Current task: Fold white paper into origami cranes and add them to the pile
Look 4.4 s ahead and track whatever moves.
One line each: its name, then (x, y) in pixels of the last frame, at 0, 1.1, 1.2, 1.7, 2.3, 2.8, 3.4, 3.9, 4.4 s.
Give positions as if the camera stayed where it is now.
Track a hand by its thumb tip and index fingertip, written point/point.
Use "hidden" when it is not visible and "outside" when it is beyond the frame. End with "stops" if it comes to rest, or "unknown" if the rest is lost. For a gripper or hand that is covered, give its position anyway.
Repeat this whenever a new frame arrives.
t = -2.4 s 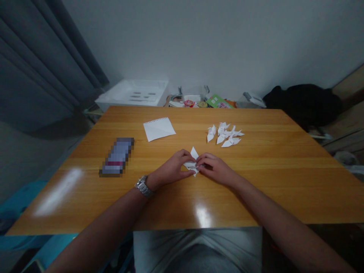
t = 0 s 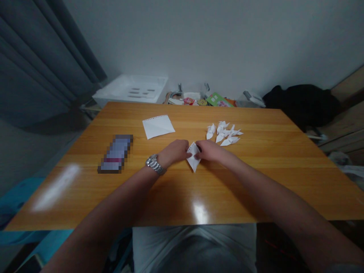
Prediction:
left hand: (189, 154)/(187, 152) (192, 148)/(190, 146) (190, 149)/(189, 147) (186, 155)/(184, 154) (191, 157)/(191, 156) stops

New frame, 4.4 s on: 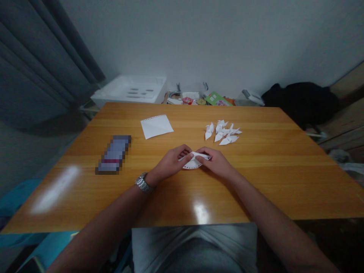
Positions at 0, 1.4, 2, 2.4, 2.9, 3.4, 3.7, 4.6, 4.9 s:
partly folded white origami paper: (193, 160) (193, 163) (190, 164) (192, 166) (191, 167) (196, 158) (197, 160) (200, 162) (203, 160)
right hand: (196, 157)/(195, 156) (200, 155)/(198, 160) (199, 157)/(196, 160) (197, 158)/(196, 161) (194, 160)/(195, 162) (200, 153)/(201, 156) (198, 156)/(199, 157) (200, 156)/(199, 158) (202, 154)/(202, 156)

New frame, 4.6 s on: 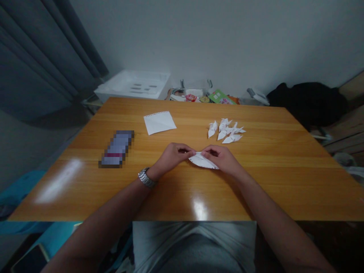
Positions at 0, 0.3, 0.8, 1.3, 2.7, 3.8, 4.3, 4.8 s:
partly folded white origami paper: (202, 160) (204, 158) (203, 161) (203, 162) (198, 165) (194, 166) (197, 161) (196, 153)
left hand: (196, 153)/(195, 154) (194, 151)/(193, 152) (193, 151)/(193, 153) (195, 153)/(194, 156) (197, 159)/(196, 159) (197, 158)/(196, 159) (195, 154)/(193, 155) (191, 149)/(187, 150)
right hand: (202, 154)/(201, 156) (204, 152)/(204, 153) (202, 154)/(201, 155) (202, 155)/(200, 157) (199, 159)/(197, 162) (201, 156)/(201, 161) (203, 151)/(202, 146) (201, 154)/(201, 153)

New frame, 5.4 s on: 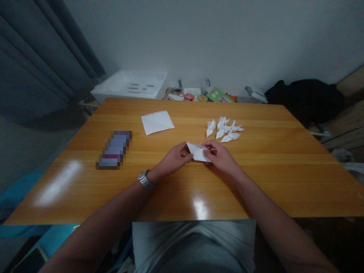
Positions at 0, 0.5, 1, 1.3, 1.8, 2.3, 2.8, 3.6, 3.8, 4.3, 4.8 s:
left hand: (195, 156)/(193, 152) (194, 154)/(194, 152) (196, 155)/(196, 153) (193, 154)/(194, 151) (193, 155)/(195, 151) (194, 153)/(194, 150) (192, 154)/(193, 149) (195, 148)/(193, 146) (193, 147)/(192, 144) (195, 148)/(193, 150) (196, 149)/(194, 150)
right hand: (203, 152)/(202, 148) (200, 153)/(197, 153) (199, 153)/(199, 155) (198, 152)/(197, 152) (199, 155)/(197, 151) (199, 153)/(196, 152) (199, 154)/(195, 152) (198, 154)/(196, 148) (198, 153)/(197, 146) (199, 152)/(198, 147) (200, 151)/(198, 150)

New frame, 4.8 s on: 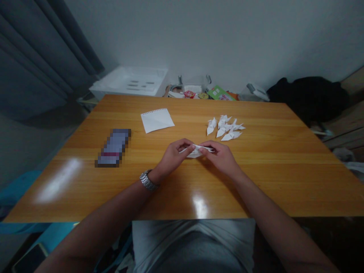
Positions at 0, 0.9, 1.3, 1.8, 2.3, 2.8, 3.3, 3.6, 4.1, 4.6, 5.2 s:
partly folded white origami paper: (196, 151) (196, 152) (195, 157) (194, 160) (195, 163) (193, 163) (196, 158) (195, 159) (201, 152) (201, 151) (205, 145)
left hand: (196, 147)/(194, 149) (196, 148)/(193, 149) (198, 150)/(195, 152) (200, 152)/(198, 153) (201, 153)/(196, 156) (200, 152)/(196, 156) (198, 151)/(195, 154) (198, 152)/(196, 155) (197, 150)/(196, 153) (196, 150)/(195, 152) (201, 156)/(198, 143)
right hand: (200, 149)/(198, 148) (203, 147)/(202, 146) (202, 147)/(200, 147) (202, 147)/(196, 147) (204, 145)/(198, 152) (200, 149)/(201, 154) (206, 142)/(205, 148) (200, 149)/(201, 152) (210, 139)/(209, 144) (205, 143)/(206, 147) (211, 138)/(209, 140)

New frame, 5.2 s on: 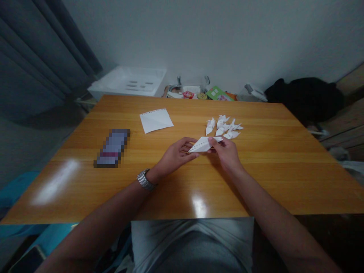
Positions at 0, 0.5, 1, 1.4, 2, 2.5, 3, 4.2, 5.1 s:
partly folded white origami paper: (204, 145) (197, 151) (200, 156) (201, 157) (201, 157) (201, 157) (200, 157) (200, 156) (197, 162)
left hand: (200, 156)/(197, 143) (192, 144)/(190, 142) (194, 147)/(193, 143) (194, 147)/(193, 145) (193, 145)/(194, 144) (193, 146)/(191, 145) (191, 144)/(191, 142) (190, 142)/(192, 149) (194, 146)/(191, 148)
right hand: (210, 138)/(208, 140) (197, 150)/(197, 147) (195, 154)/(194, 154) stops

